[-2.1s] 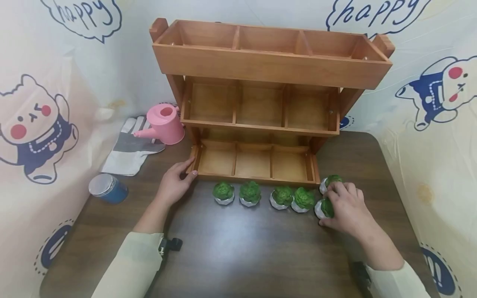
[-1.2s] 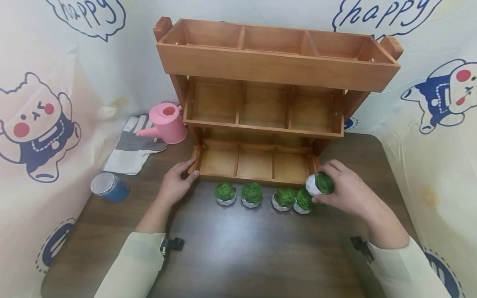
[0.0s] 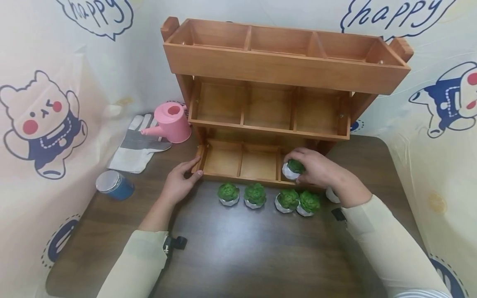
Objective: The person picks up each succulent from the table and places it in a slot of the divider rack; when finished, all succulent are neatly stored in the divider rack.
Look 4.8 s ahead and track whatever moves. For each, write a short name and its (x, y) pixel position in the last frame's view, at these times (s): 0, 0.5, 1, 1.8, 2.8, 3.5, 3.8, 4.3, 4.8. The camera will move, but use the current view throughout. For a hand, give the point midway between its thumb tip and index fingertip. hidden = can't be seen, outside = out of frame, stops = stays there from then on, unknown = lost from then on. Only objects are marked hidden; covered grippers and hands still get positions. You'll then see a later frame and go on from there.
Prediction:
green succulent in white pot: (332, 195) (332, 195) (332, 195) (332, 195) (332, 195) (332, 195) (343, 188) (343, 189) (344, 186)
right hand: (284, 172) (283, 174) (281, 176) (291, 173) (319, 178) (331, 187) (331, 190) (332, 190) (336, 185)

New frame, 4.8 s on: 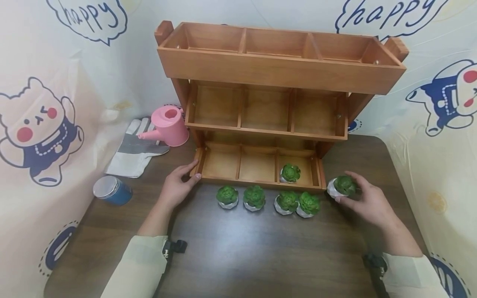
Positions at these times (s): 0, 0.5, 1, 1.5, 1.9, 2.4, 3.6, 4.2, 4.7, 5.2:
green succulent in white pot: (341, 188) (341, 181) (330, 175) (313, 170) (300, 168) (282, 168) (251, 167) stops
right hand: (335, 185) (336, 180) (325, 174) (306, 169) (292, 167) (273, 167) (242, 166) (241, 169) (246, 168) (252, 170)

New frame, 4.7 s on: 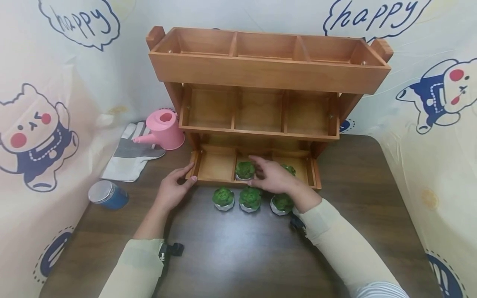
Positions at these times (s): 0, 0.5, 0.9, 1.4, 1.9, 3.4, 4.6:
green succulent in white pot: (300, 207) (300, 207) (300, 207) (300, 207) (300, 207) (303, 203) (307, 198)
right hand: (241, 169) (247, 171) (255, 174) (262, 176) (275, 182) (296, 204) (301, 197)

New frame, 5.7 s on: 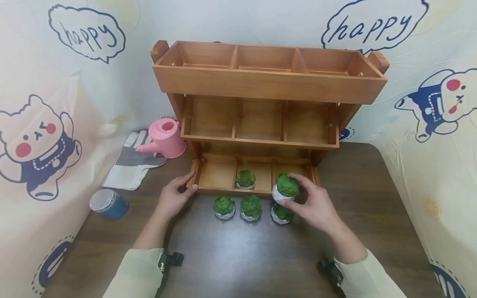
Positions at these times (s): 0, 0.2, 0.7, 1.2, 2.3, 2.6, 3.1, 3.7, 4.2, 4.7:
green succulent in white pot: (285, 189) (279, 188) (262, 186) (243, 183) (215, 175) (211, 173) (207, 174) stops
right hand: (279, 189) (271, 188) (255, 184) (235, 183) (206, 174) (203, 172) (199, 172) (200, 175) (202, 176) (209, 176)

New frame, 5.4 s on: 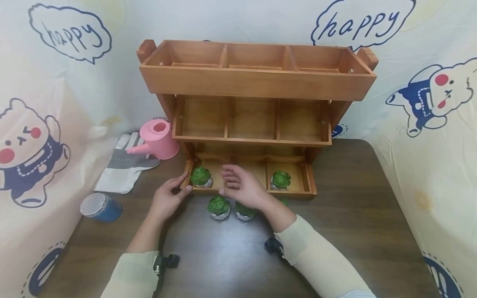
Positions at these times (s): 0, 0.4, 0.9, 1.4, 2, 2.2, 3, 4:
green succulent in white pot: (283, 202) (283, 202) (283, 202) (283, 202) (283, 202) (283, 202) (278, 211) (278, 207)
right hand: (214, 180) (223, 184) (243, 191) (258, 193) (272, 199) (275, 201) (270, 209) (272, 204)

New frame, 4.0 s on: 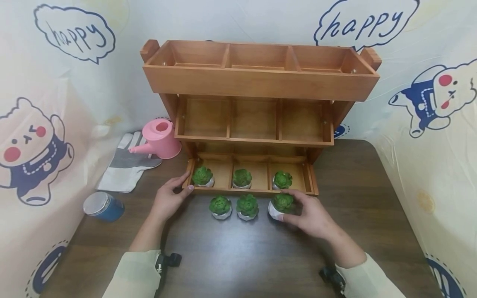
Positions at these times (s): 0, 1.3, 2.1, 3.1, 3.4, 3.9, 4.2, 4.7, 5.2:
green succulent in white pot: (281, 206) (287, 186) (292, 169) (304, 130) (300, 127) (296, 129) stops
right hand: (274, 204) (281, 183) (287, 165) (297, 127) (294, 123) (288, 129) (288, 130) (295, 133) (297, 139)

